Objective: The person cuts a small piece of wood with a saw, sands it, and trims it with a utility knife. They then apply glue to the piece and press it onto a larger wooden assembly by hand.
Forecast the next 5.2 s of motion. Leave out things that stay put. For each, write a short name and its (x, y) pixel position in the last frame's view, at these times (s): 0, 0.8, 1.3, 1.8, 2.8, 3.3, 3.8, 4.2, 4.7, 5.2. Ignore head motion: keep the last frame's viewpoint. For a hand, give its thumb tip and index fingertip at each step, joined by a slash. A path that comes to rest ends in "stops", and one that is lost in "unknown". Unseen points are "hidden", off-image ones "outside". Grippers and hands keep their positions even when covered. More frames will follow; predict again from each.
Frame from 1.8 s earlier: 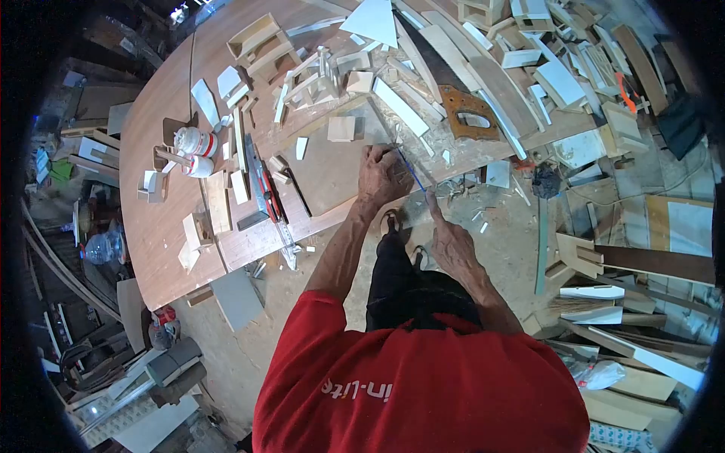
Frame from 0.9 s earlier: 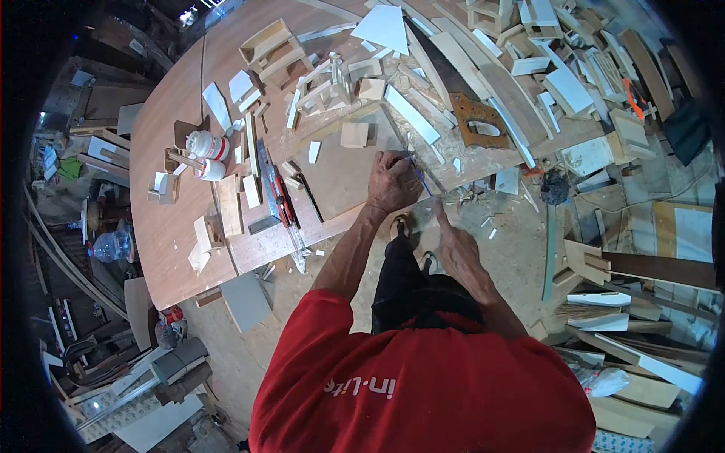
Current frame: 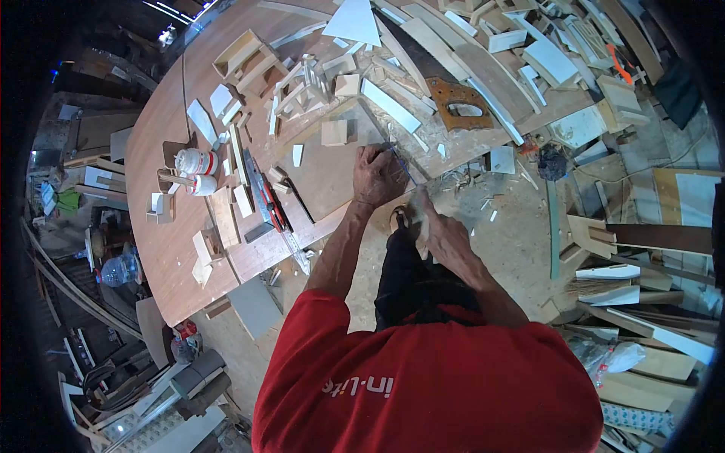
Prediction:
small saw with blue blade: (416, 183) (412, 178) (412, 178) (404, 162) (401, 160) (411, 176) (432, 178) (428, 179) (426, 179) (417, 187)
left hand: (401, 169)/(396, 156) (393, 165)/(393, 154) (402, 170)/(395, 154) (402, 169)/(397, 157) (401, 168)/(395, 155) (396, 169)/(393, 156) (390, 167)/(393, 159) (385, 165)/(385, 155) (380, 162)/(376, 150) (387, 170)/(387, 161)
right hand: (430, 229)/(428, 185) (431, 225)/(424, 179) (430, 226)/(425, 179) (421, 211)/(415, 169) (421, 211)/(416, 168) (430, 224)/(426, 183) (440, 209)/(447, 181) (435, 209)/(436, 203) (433, 209)/(436, 204) (428, 215)/(434, 210)

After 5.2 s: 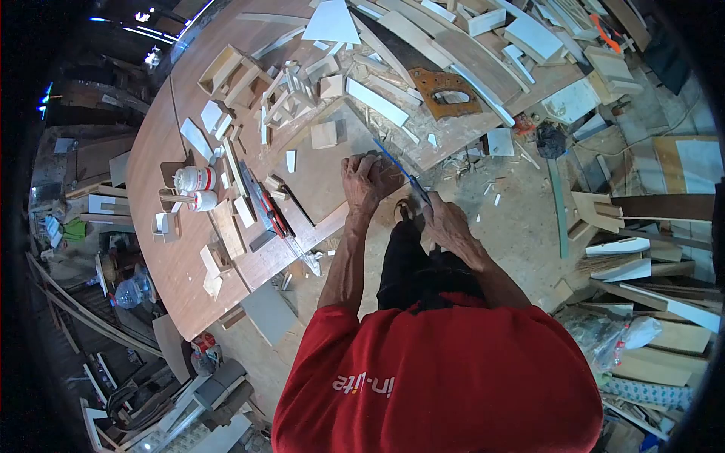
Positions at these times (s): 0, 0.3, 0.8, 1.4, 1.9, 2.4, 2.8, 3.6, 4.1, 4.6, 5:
small saw with blue blade: (411, 180) (407, 182) (427, 195) (421, 176) (420, 167) (428, 148) (410, 135) (414, 184) stops
small wooden strip: (379, 164) (379, 163) (378, 161) (377, 159) (380, 169) (394, 180) (399, 176) (392, 171) (388, 167) stops
left hand: (379, 167)/(378, 157) (378, 161)/(376, 160) (379, 162)/(379, 158) (380, 163)/(384, 156) (383, 164)/(388, 165) (378, 177)/(381, 176) (385, 184)/(386, 173) (380, 166)/(381, 151) stops
right hand: (425, 206)/(431, 201) (420, 207)/(424, 202) (441, 224)/(447, 221) (430, 202)/(435, 203) (417, 196)/(423, 196) (414, 187)/(417, 180) (410, 173)/(412, 164) (428, 211)/(430, 191) (428, 218)/(424, 180) (429, 220)/(423, 183) (422, 225)/(418, 184)

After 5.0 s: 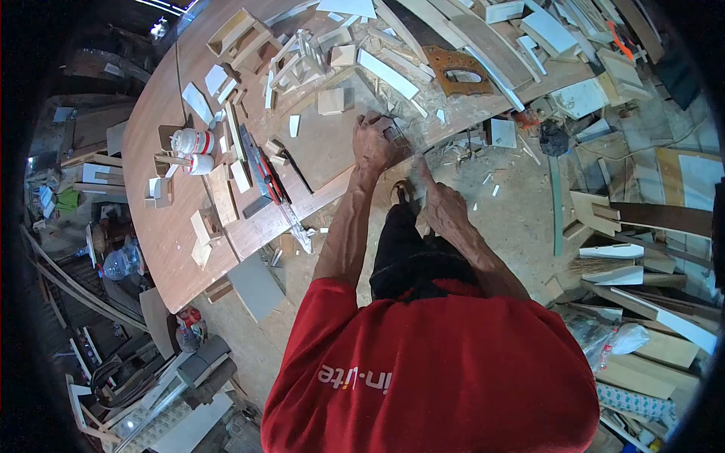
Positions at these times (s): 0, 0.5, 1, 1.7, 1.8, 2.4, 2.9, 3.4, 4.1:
small saw with blue blade: (416, 155) (412, 146) (408, 142) (400, 130) (401, 131) (409, 145) (400, 132) (411, 145) (407, 140)
left hand: (388, 130)/(393, 122) (391, 130)/(393, 125) (391, 129)/(392, 122) (391, 129)/(390, 120) (393, 131)/(390, 121) (398, 136)/(393, 127) (398, 139)/(392, 132) (401, 143)/(391, 132) (400, 146)/(391, 135)
right hand: (425, 199)/(425, 156) (425, 192)/(424, 148) (425, 190)/(418, 144) (420, 177)/(416, 134) (420, 177)/(415, 135) (425, 190)/(420, 145) (418, 180)/(413, 135) (428, 191)/(421, 144) (424, 184)/(418, 139)

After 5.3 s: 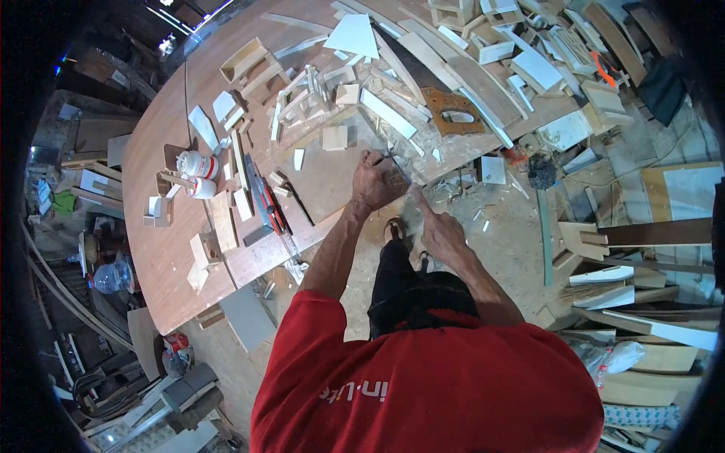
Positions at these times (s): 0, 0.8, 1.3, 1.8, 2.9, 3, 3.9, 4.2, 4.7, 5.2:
small saw with blue blade: (410, 183) (401, 169) (410, 183) (402, 172) (413, 185) (407, 177) (405, 174) (400, 169) (411, 181) (415, 186)

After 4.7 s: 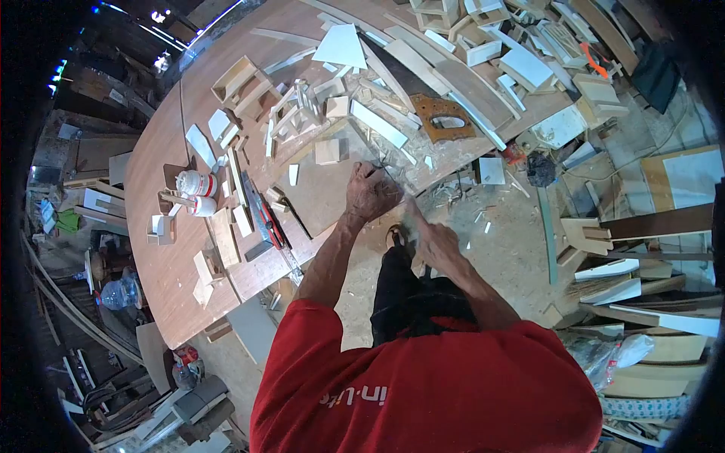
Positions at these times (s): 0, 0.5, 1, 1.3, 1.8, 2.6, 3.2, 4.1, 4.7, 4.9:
small saw with blue blade: (403, 191) (407, 196) (391, 178) (398, 184) (395, 181) (398, 183) (397, 182) (397, 182) (405, 193) (399, 187)
right hand: (422, 236)/(416, 195) (422, 238)/(415, 196) (412, 224)/(406, 184) (416, 228)/(409, 187) (414, 227)/(408, 186) (417, 233)/(411, 194) (417, 228)/(410, 189) (417, 232)/(410, 189) stops

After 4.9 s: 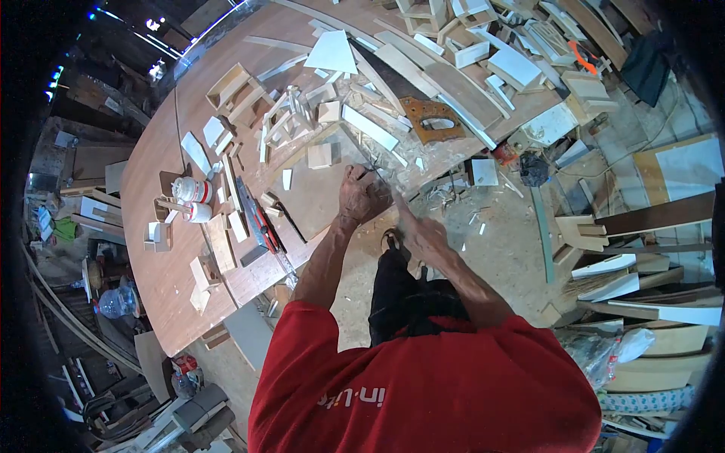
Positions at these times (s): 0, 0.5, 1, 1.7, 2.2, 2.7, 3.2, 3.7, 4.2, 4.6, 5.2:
small saw with blue blade: (391, 188) (399, 201) (388, 187) (383, 182) (384, 180) (386, 182) (385, 180) (387, 184) (390, 186) (388, 185) (399, 201)
right hand: (412, 234)/(403, 193) (415, 238)/(408, 198) (413, 234)/(403, 191) (400, 224)/(393, 181) (403, 225)/(395, 182) (408, 230)/(399, 187) (404, 225)/(397, 183) (406, 226)/(398, 186) (406, 230)/(401, 188) (407, 224)/(399, 184) (421, 238)/(410, 197)

